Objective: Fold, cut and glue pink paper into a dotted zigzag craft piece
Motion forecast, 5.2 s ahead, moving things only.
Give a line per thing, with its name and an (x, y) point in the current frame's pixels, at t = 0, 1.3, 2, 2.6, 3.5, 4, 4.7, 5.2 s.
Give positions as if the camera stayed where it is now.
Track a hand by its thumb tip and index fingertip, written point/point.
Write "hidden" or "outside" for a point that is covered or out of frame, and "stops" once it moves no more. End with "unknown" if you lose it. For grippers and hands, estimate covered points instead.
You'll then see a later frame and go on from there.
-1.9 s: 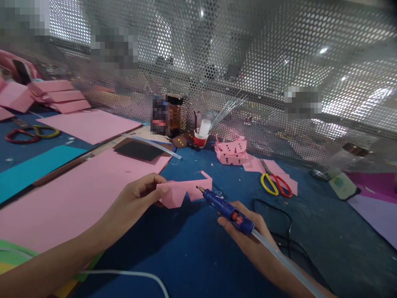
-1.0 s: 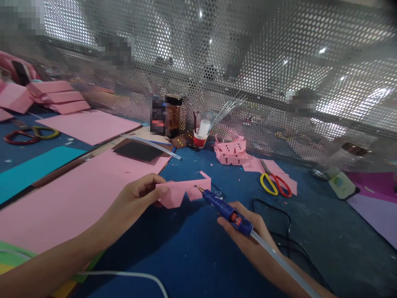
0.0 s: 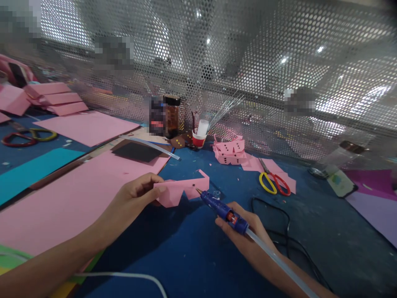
pink zigzag paper strip: (182, 189) (182, 188) (181, 189) (182, 189) (173, 174) stops
blue hot glue gun: (225, 213) (225, 212) (224, 212) (224, 212) (232, 201) (228, 204) stops
left hand: (166, 186)/(166, 193) (166, 186)/(166, 193) (167, 186)/(166, 192) (167, 185)/(166, 192) (158, 177)/(158, 183) stops
right hand: (219, 221)/(222, 222) (219, 221)/(226, 226) (219, 220)/(228, 226) (219, 219)/(229, 227) (224, 210)/(224, 211) (227, 216)/(233, 222) (225, 214)/(233, 222) (226, 212)/(230, 219)

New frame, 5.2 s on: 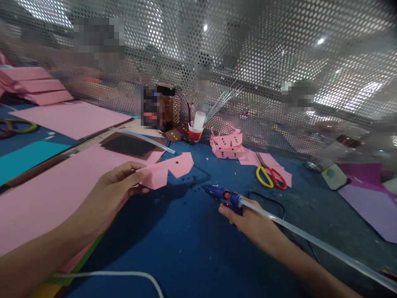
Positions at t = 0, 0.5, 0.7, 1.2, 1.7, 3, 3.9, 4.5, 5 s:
pink zigzag paper strip: (166, 169) (166, 169) (166, 169) (167, 169) (167, 171) (175, 181) (168, 173) (172, 178) (165, 168)
blue hot glue gun: (224, 197) (220, 201) (220, 202) (219, 201) (226, 199) (227, 205) (234, 192) (234, 187) (226, 198)
left hand: (149, 172)/(150, 176) (150, 171)/(151, 176) (150, 171)/(151, 176) (151, 170)/(151, 176) (152, 171)/(152, 177) (159, 179)/(157, 189) (153, 172)/(153, 179) (156, 176)/(154, 185) (151, 169)/(150, 175)
right hand: (223, 207)/(227, 214) (220, 212)/(227, 218) (219, 213)/(227, 219) (218, 211)/(227, 218) (220, 211)/(222, 212) (216, 215)/(219, 215) (223, 204)/(222, 210) (230, 201)/(226, 210) (217, 212)/(218, 218)

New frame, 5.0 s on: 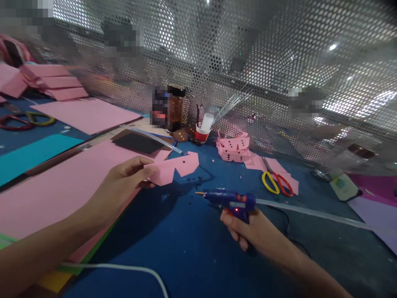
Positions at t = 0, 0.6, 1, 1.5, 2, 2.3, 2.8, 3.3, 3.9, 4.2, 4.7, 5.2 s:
pink zigzag paper strip: (173, 167) (175, 170) (176, 170) (176, 170) (177, 174) (181, 182) stops
blue hot glue gun: (232, 201) (220, 214) (219, 215) (220, 213) (232, 206) (236, 205) (235, 203) (235, 204) (235, 203) (234, 205) stops
left hand: (160, 167)/(159, 173) (161, 168)/(161, 175) (162, 168)/(160, 175) (161, 168)/(161, 174) (163, 172)/(162, 179) (168, 176)/(164, 185) (169, 180)/(166, 187) stops
right hand: (223, 215)/(223, 221) (218, 227)/(223, 231) (217, 226)/(224, 232) (217, 226)/(223, 232) (220, 218)/(221, 225) (222, 216)/(221, 219) stops

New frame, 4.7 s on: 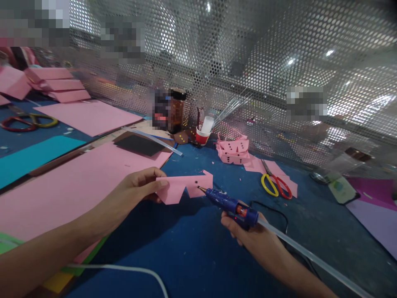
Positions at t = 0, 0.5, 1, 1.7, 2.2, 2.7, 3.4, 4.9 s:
pink zigzag paper strip: (184, 185) (184, 185) (185, 189) (219, 202) (218, 202) (211, 199) (197, 176) (195, 178)
blue hot glue gun: (233, 208) (232, 208) (244, 202) (260, 193) (253, 191) (255, 192) (238, 204) (234, 205)
left hand: (170, 179)/(165, 190) (170, 180)/(165, 191) (172, 182)/(168, 192) (209, 188)/(202, 194) (209, 191)/(210, 183) (212, 190)/(204, 197) (193, 173)/(191, 177) (194, 172)/(189, 177)
right hand: (223, 217)/(223, 219) (223, 217)/(223, 218) (227, 210)/(227, 211) (245, 197)/(241, 196) (241, 199)/(240, 198) (243, 199)/(241, 195) (226, 209)/(225, 209) (226, 210)/(228, 218)

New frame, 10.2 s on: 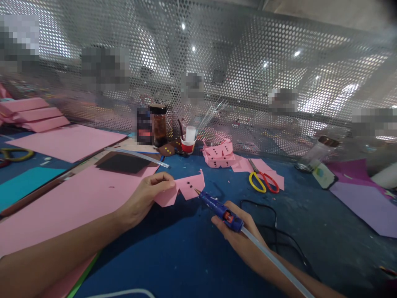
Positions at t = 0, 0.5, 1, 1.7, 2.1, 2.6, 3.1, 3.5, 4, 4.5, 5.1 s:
pink zigzag paper strip: (179, 188) (178, 188) (178, 188) (178, 188) (178, 188) (178, 187) (178, 187) (176, 180) (166, 169) (165, 168) (162, 165)
blue hot glue gun: (222, 212) (221, 212) (221, 212) (221, 212) (221, 212) (222, 212) (223, 211) (227, 206) (223, 192) (219, 197) (217, 197)
left hand: (177, 182)/(172, 188) (177, 182)/(172, 188) (178, 182)/(172, 188) (178, 182)/(172, 188) (177, 182)/(172, 188) (177, 182)/(172, 188) (177, 181)/(172, 188) (174, 176)/(170, 181) (163, 165)/(163, 170) (161, 165)/(161, 169) (160, 163)/(158, 165)
right hand: (215, 218)/(223, 224) (215, 218)/(224, 225) (215, 218)/(224, 225) (216, 218)/(226, 225) (216, 218)/(228, 226) (217, 218)/(228, 225) (216, 216)/(226, 224) (215, 213)/(218, 216) (214, 206)/(214, 207) (211, 209)/(211, 211) (208, 207)/(210, 209)

